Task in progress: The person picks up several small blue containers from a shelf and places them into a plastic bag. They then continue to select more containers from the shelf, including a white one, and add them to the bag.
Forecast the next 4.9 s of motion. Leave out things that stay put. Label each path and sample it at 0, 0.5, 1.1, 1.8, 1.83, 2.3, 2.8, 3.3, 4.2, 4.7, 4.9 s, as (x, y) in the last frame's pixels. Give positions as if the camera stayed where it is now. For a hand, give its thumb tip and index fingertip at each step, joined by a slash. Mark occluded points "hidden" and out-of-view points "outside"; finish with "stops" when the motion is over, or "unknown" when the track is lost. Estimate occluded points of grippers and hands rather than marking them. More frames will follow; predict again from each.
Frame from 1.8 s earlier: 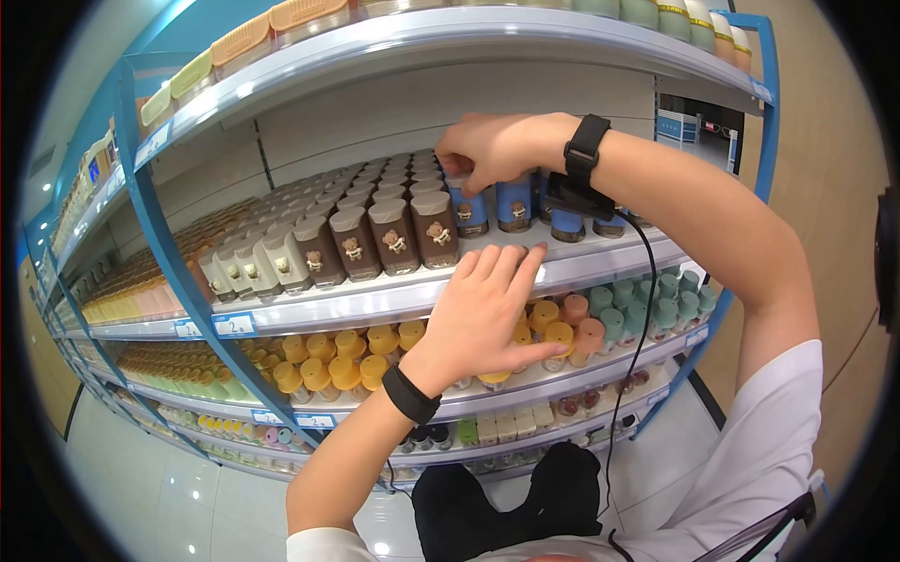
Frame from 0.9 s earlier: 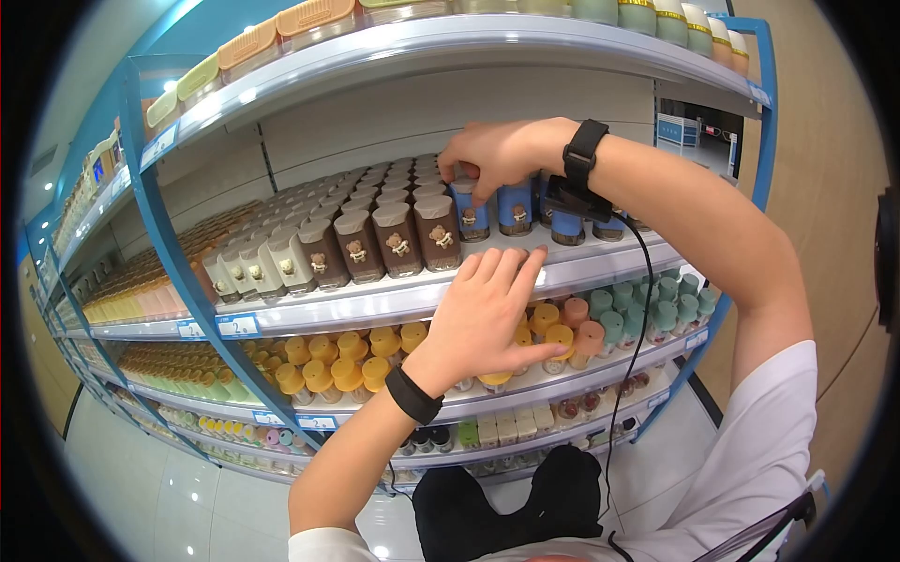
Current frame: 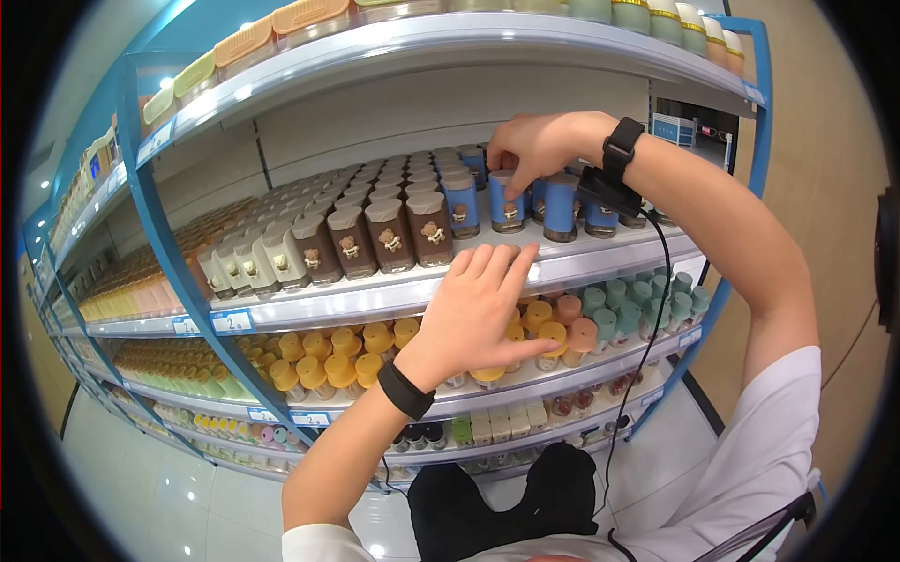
small blue container with grey lid: (506, 202) (494, 212) (467, 218) stops
small blue container with grey lid: (561, 208) (561, 208) (561, 208) (561, 208) (561, 208) (561, 206) (562, 204) (509, 143) (491, 148) stops
left hand: (556, 343)/(530, 244) (556, 338)/(532, 244) (559, 344)/(531, 245) (557, 342)/(532, 245) (557, 342)/(532, 245) (542, 315)/(505, 245) (513, 290)/(457, 241) unknown
right hand: (512, 198)/(502, 167) (500, 210)/(500, 176) (472, 211)/(468, 183) (492, 199)/(487, 166) (497, 195)/(494, 163) (550, 203)/(558, 170) (553, 194)/(556, 169) (511, 134)/(500, 113) (493, 135)/(481, 114) stops

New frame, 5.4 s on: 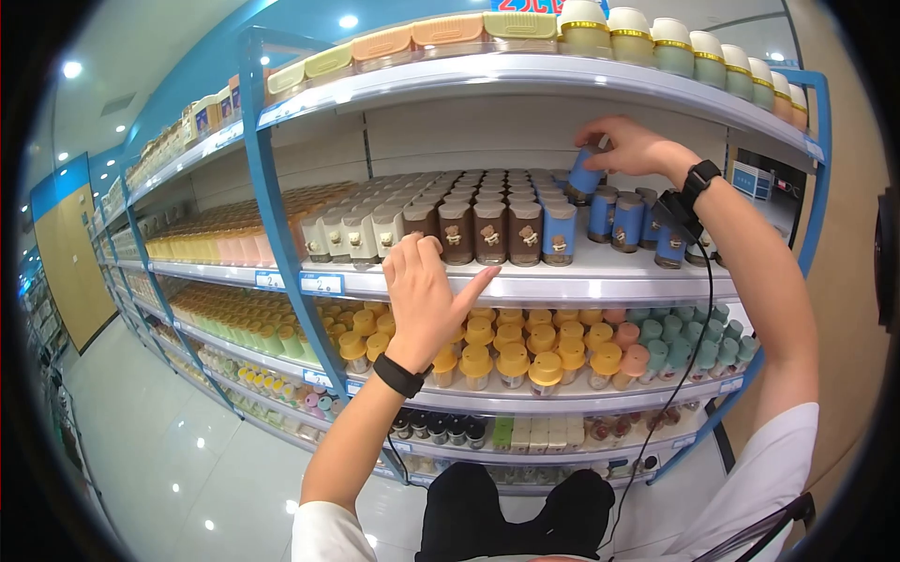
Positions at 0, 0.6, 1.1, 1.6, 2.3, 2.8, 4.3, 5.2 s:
left hand: (491, 269)/(439, 250) (453, 265)/(411, 252) (436, 259)/(397, 245) (399, 256)/(362, 250) (405, 261)/(366, 247) (362, 254)/(333, 245) (571, 286)/(572, 222) (569, 290)/(571, 229)
right hand: (587, 164)/(581, 144) (592, 165)/(587, 146) (593, 168)/(588, 150) (595, 167)/(589, 148) (589, 169)/(582, 150) (592, 171)/(586, 153) (572, 153)/(584, 148) (576, 195)/(576, 180)

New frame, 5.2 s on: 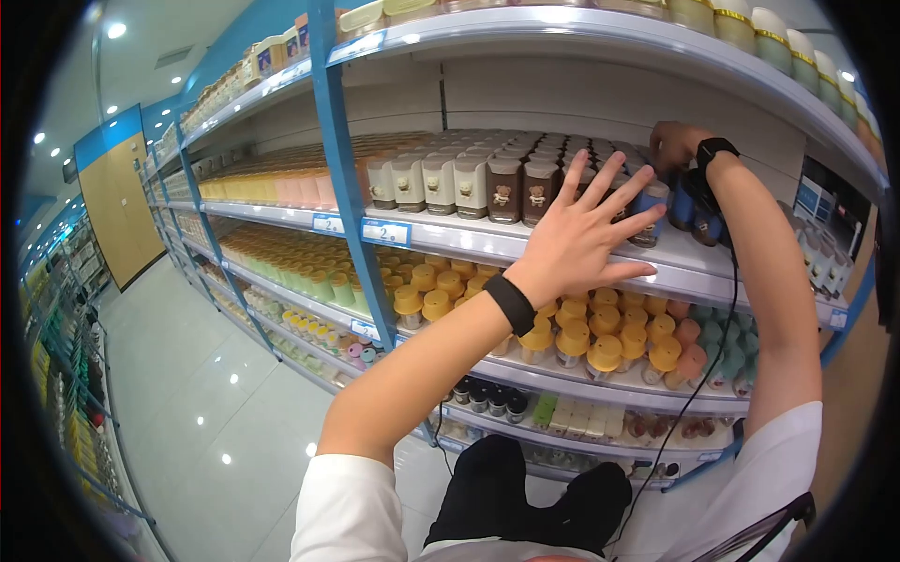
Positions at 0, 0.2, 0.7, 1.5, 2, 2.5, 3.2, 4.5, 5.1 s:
small blue container with grey lid: (688, 204) (688, 204) (688, 204) (693, 204) (676, 191) (666, 189) (663, 186) (673, 197) (674, 192)
right hand: (662, 175)/(662, 159) (661, 173)/(661, 161) (658, 167)/(658, 158) (691, 189)/(699, 181) (673, 181)/(672, 167) (658, 180)/(663, 166) (659, 186)/(659, 164) (664, 190)/(658, 164) (701, 182)/(705, 161)

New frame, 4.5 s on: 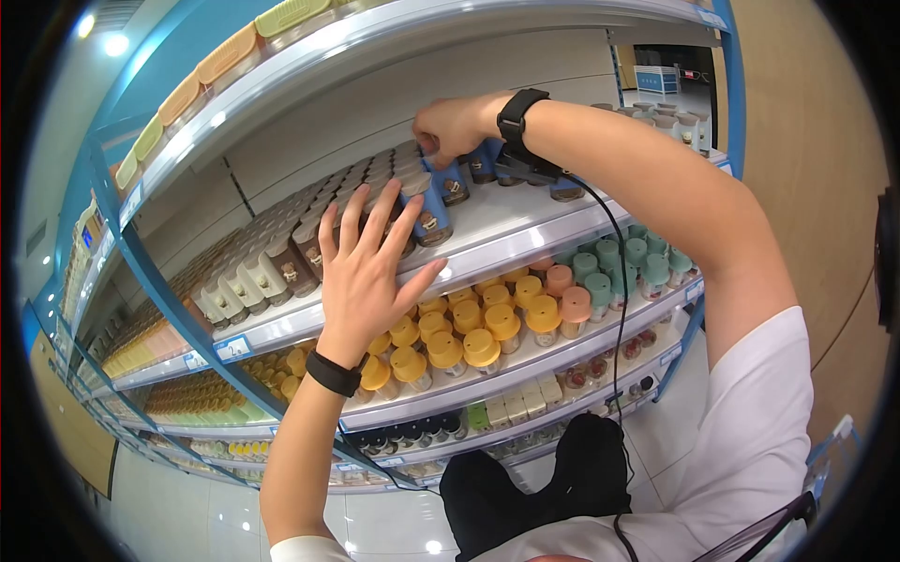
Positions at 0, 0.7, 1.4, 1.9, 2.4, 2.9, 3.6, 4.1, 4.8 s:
small blue container with grey lid: (509, 164) (509, 164) (473, 178) (449, 187) (446, 185) (449, 186) hidden hidden hidden
small blue container with grey lid: (565, 178) (565, 178) (565, 178) (565, 178) (565, 178) (562, 166) (459, 198) stops
right hand: (445, 172)/(431, 149) (480, 142)/(479, 117) (467, 169)/(486, 146) (455, 182)/(445, 157) (447, 169)/(453, 140) (563, 170)/(553, 136) (462, 193)/(447, 158) (463, 203)/(445, 165) (477, 141)/(486, 121)

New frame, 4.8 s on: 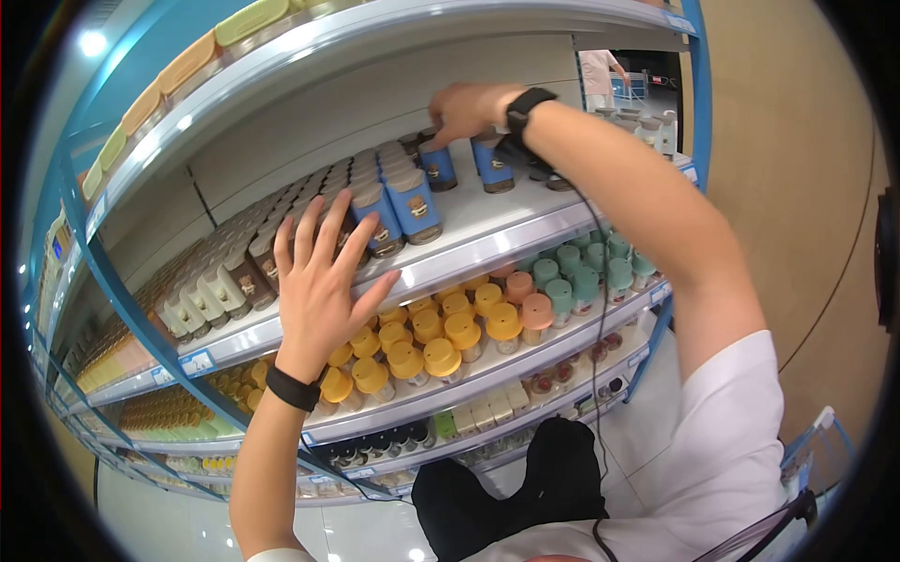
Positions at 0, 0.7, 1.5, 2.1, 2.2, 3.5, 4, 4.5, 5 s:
small blue container with grey lid: (437, 164) (427, 162) (423, 156) (425, 150) (425, 150) (418, 153) (418, 153) hidden hidden
small blue container with grey lid: (494, 163) (494, 163) (494, 163) (494, 163) (494, 163) (494, 163) (444, 153) (424, 159) (424, 158)
left hand: (388, 273)/(369, 218) (388, 272)/(369, 216) (388, 272)/(368, 216) (389, 271)/(368, 214) (388, 271)/(366, 215) (389, 271)/(370, 217) (387, 272)/(369, 219) (388, 271)/(347, 227) (389, 269)/(349, 221)
right hand: (434, 149)/(444, 128) (420, 156)/(421, 142) (424, 147)/(416, 134) (432, 133)/(424, 123) (435, 133)/(427, 123) (453, 133)/(461, 109) (448, 156)/(438, 134) (422, 158)/(419, 146) (451, 139)/(457, 116)

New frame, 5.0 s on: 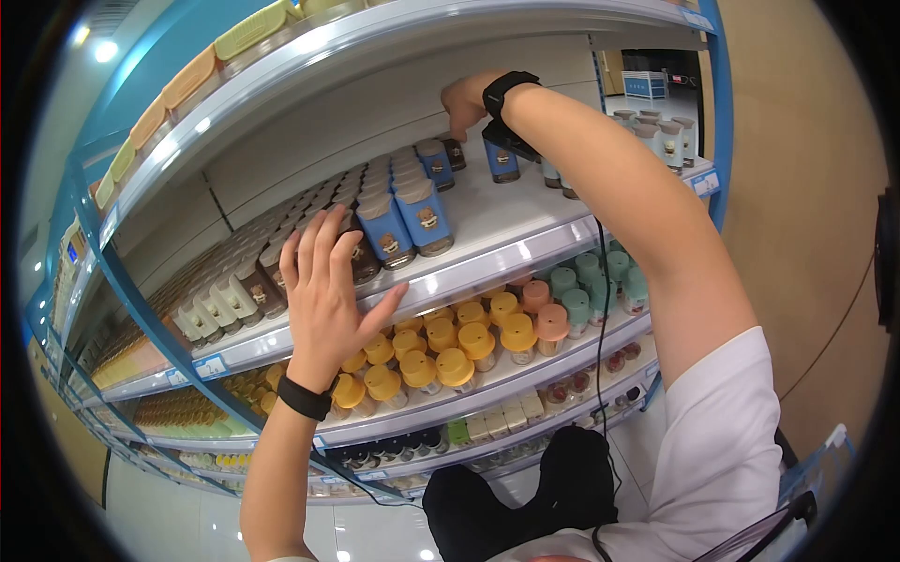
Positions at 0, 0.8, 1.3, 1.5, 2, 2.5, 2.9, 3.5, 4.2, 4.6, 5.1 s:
small blue container with grey lid: (502, 157) (444, 174) (441, 173) (442, 173) (442, 174) (440, 171) (440, 171) (440, 171) hidden hidden hidden
right hand: (465, 145)/(471, 121) (440, 178)/(437, 150) (427, 146)/(440, 144) (419, 156)/(435, 154) (447, 184)/(428, 151) (448, 162)/(451, 136) (487, 295)/(503, 235) (474, 308)/(495, 223) (653, 259)/(657, 224) (790, 317)/(794, 298) unknown

